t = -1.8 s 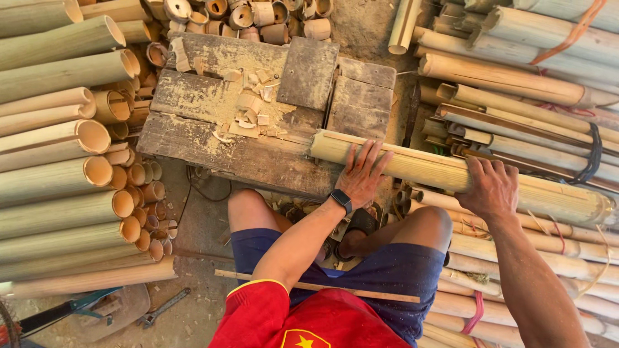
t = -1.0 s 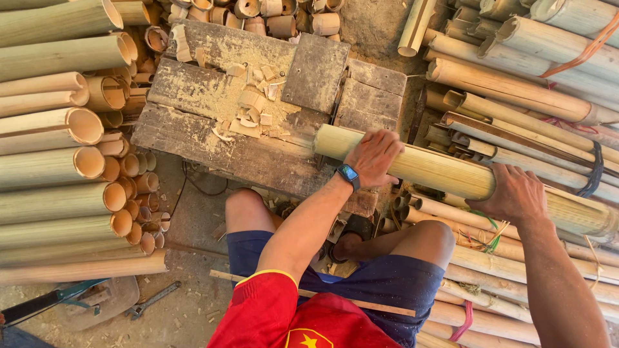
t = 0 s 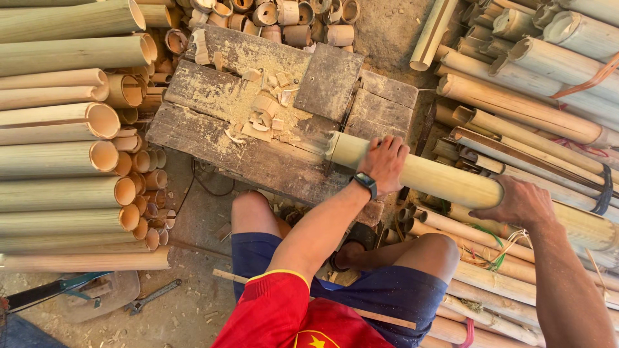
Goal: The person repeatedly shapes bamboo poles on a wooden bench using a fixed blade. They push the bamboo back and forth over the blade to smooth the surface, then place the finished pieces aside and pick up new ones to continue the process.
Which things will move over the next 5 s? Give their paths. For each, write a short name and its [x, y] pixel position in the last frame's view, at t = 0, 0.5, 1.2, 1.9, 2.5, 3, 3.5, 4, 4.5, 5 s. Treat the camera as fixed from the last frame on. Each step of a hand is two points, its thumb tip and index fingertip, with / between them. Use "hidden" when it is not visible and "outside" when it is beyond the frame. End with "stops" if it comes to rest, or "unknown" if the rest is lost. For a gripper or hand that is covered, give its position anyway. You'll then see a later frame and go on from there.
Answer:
pale green-yellow bamboo tube: [469, 189] [476, 193] [427, 260] [433, 277] [517, 276] [554, 245] [427, 251] [457, 225] [456, 211] [458, 200]
thin bamboo measuring stick: hidden hidden [416, 214] [418, 247] hidden hidden hidden hidden hidden hidden
left hand: [397, 183]/[403, 151] [401, 184]/[405, 147] [332, 201]/[311, 175] [319, 211]/[305, 209] [309, 151]/[313, 129] [355, 151]/[338, 98] [399, 197]/[392, 182] [399, 213]/[391, 194] [394, 200]/[405, 175] [399, 196]/[407, 163]
right hand: [472, 217]/[492, 185] [473, 221]/[495, 189] [449, 269]/[466, 241] [433, 275]/[442, 271] [555, 291]/[551, 264] [512, 301]/[546, 285] [446, 281]/[455, 237] [465, 240]/[484, 207] [464, 235]/[484, 198] [470, 228]/[491, 192]

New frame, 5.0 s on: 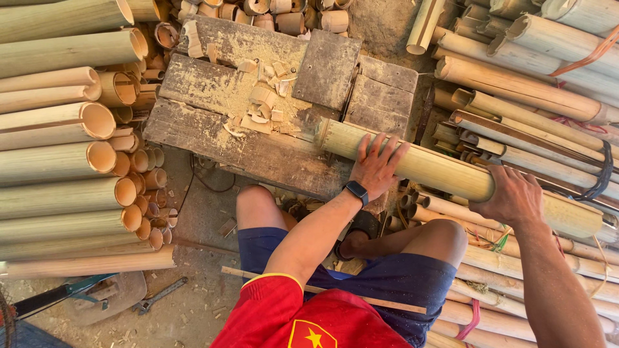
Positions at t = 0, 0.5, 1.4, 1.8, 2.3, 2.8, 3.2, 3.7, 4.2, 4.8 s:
pale green-yellow bamboo tube: [458, 177] [457, 175] [458, 169] [458, 197] [301, 183] [45, 45] outside hidden hidden hidden
thin bamboo measuring stick: hidden hidden hidden hidden [367, 147] [459, 171] [466, 199] [480, 231] [489, 269] outside
short greenish bamboo offcut ring: hidden hidden [325, 133] [306, 147] [306, 147] [306, 147] [306, 147] [331, 133] hidden hidden
left hand: [397, 178]/[405, 143] [410, 182]/[408, 147] [400, 171]/[400, 135] [374, 171]/[344, 151] [311, 184]/[293, 168] [131, 49]/[107, 62] [270, 79]/[266, 78] [302, 121]/[301, 118] [330, 99]/[329, 90] [425, 246]/[426, 240]
right hand: [469, 205]/[489, 169] [480, 207]/[498, 172] [477, 199]/[499, 164] [473, 223]/[493, 188] [401, 227]/[430, 204] [441, 249]/[453, 261] [454, 272]/[463, 286] [469, 298]/[477, 309] [471, 328]/[461, 337] outside

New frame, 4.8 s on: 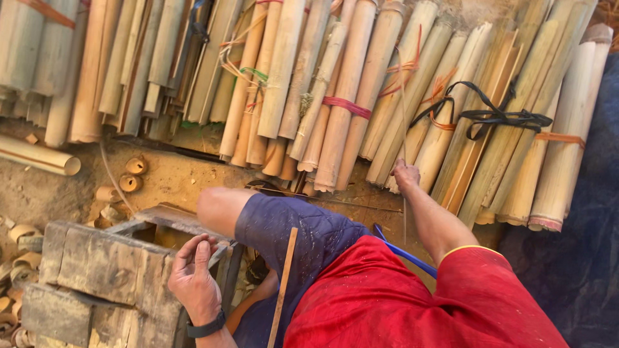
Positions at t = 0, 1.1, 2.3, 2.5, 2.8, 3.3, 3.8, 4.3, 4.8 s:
split tan bamboo tube: [410, 102] [424, 88] [158, 207] [160, 228] [172, 243] [172, 232] [197, 226] [197, 231] [191, 257]
thin bamboo measuring stick: [403, 140] [424, 124] [290, 271] [289, 296] stops
flat narrow bamboo stick: [281, 295] [281, 295] [281, 295] [281, 295] [263, 295] hidden hidden hidden hidden
left hand: [202, 245]/[199, 238] [235, 225]/[233, 219] [176, 333]/[126, 277] outside/[124, 315] outside/[139, 345] outside outside outside outside
right hand: [397, 155]/[391, 172] [412, 141]/[404, 159] [293, 294]/[278, 278] [258, 317]/[224, 316] [250, 295]/[230, 296] [169, 220]/[148, 213] [235, 200]/[166, 184] [238, 189]/[178, 176] [213, 242]/[207, 224]

